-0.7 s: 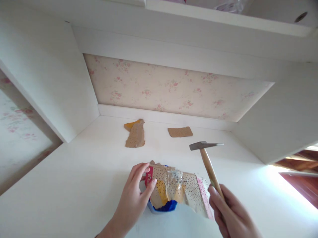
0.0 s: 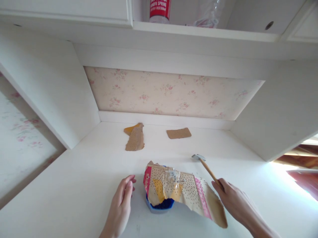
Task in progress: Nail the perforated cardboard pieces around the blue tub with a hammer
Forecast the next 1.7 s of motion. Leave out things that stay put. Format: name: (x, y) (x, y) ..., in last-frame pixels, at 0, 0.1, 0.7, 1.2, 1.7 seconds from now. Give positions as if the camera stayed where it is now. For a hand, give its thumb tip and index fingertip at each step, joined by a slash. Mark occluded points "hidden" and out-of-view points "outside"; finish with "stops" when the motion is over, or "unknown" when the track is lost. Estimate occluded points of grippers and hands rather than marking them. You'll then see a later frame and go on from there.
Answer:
hammer with wooden handle: (213, 176) (213, 176) (211, 177) (214, 180) (216, 183)
left hand: (131, 182)/(134, 177) (132, 184)/(135, 179) (136, 184)/(138, 182) (138, 186)/(141, 188) (147, 183)/(146, 181)
right hand: (214, 180)/(217, 190) (214, 180)/(217, 191) (212, 182)/(212, 186) (225, 188)/(219, 185) (206, 189)/(207, 184)

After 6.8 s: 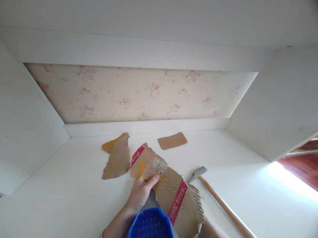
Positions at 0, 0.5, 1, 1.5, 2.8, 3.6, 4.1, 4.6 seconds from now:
large perforated cardboard with red stripes: (167, 186) (165, 185) (148, 167) (147, 169) (152, 176) (152, 175) (148, 170) (147, 172)
small metal nail: hidden hidden hidden (180, 175) hidden hidden (166, 165) (166, 165)
small metal nail: hidden hidden hidden hidden (157, 167) (160, 170) (166, 166) (165, 165)
left hand: (160, 174)/(162, 169) (156, 171)/(158, 167) (142, 163)/(142, 159) (139, 162)/(136, 157) (152, 166)/(154, 172) (151, 165)/(151, 177) (145, 161)/(146, 165) (142, 160)/(143, 162)

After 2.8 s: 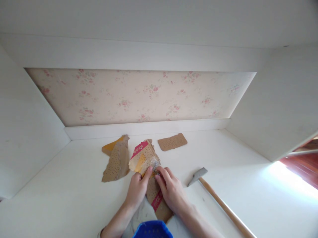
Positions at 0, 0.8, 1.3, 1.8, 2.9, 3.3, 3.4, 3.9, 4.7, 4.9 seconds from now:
large perforated cardboard with red stripes: (152, 178) (151, 177) (148, 172) (146, 174) (155, 183) (154, 182) (150, 176) (142, 172) (151, 180) (147, 180)
small metal nail: (157, 169) (159, 172) (165, 168) (165, 167) hidden hidden hidden (163, 168) stops
left hand: (152, 167)/(154, 174) (150, 167)/(151, 179) (144, 163)/(146, 167) (142, 162)/(143, 164) (154, 170)/(153, 180) (152, 169)/(150, 180) (145, 165)/(145, 173) (135, 162)/(134, 159) (148, 164)/(149, 161) (146, 162)/(147, 160)
right hand: (157, 177)/(154, 171) (163, 177)/(158, 178) (171, 170)/(168, 171) (170, 171)/(165, 171) (159, 174)/(157, 173) (163, 174)/(160, 175) (167, 173)/(164, 174) (169, 176)/(164, 177) (165, 168)/(162, 161) (160, 170)/(157, 161)

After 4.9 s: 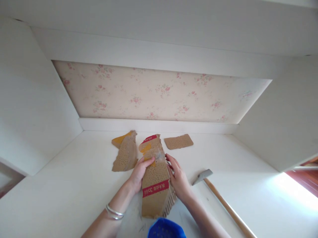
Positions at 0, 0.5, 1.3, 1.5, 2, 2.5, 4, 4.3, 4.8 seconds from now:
large perforated cardboard with red stripes: (156, 174) (148, 169) (151, 174) (151, 178) (149, 181) (148, 184) (148, 184) (147, 184) (150, 186)
blue plastic tub: (166, 229) (166, 237) (176, 230) stops
left hand: (155, 157)/(156, 155) (147, 154)/(151, 153) (152, 158)/(154, 157) (154, 160)/(155, 159) (157, 166)/(150, 148) (157, 170)/(158, 158) (157, 168)/(158, 158) (157, 167)/(157, 158) (160, 170)/(159, 159)
right hand: (168, 166)/(165, 157) (172, 233)/(163, 214) (164, 163)/(161, 160) (160, 167)/(155, 166) (160, 168)/(159, 173) (158, 171)/(159, 180) (158, 170)/(154, 175) (159, 167)/(157, 175) (161, 168)/(156, 176)

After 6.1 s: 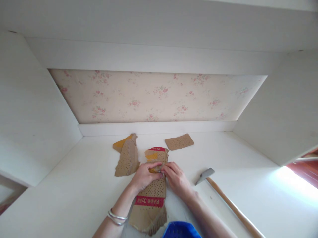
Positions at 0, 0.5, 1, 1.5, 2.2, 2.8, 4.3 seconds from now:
large perforated cardboard with red stripes: (153, 187) (151, 186) (155, 176) (158, 181) (157, 181) (160, 182) (155, 179)
small metal nail: (162, 168) (171, 165) (169, 164) hidden hidden hidden (168, 166)
left hand: (163, 175)/(163, 162) (162, 172)/(161, 161) (155, 162)/(154, 155) (161, 167)/(160, 160) (162, 168)/(159, 159) (164, 169)/(161, 159) (151, 157)/(146, 149)
right hand: (165, 171)/(160, 173) (175, 168)/(171, 166) (171, 172)/(165, 173) (168, 172)/(162, 165) (165, 169)/(163, 175) (165, 169)/(163, 171) (179, 176)/(173, 177)

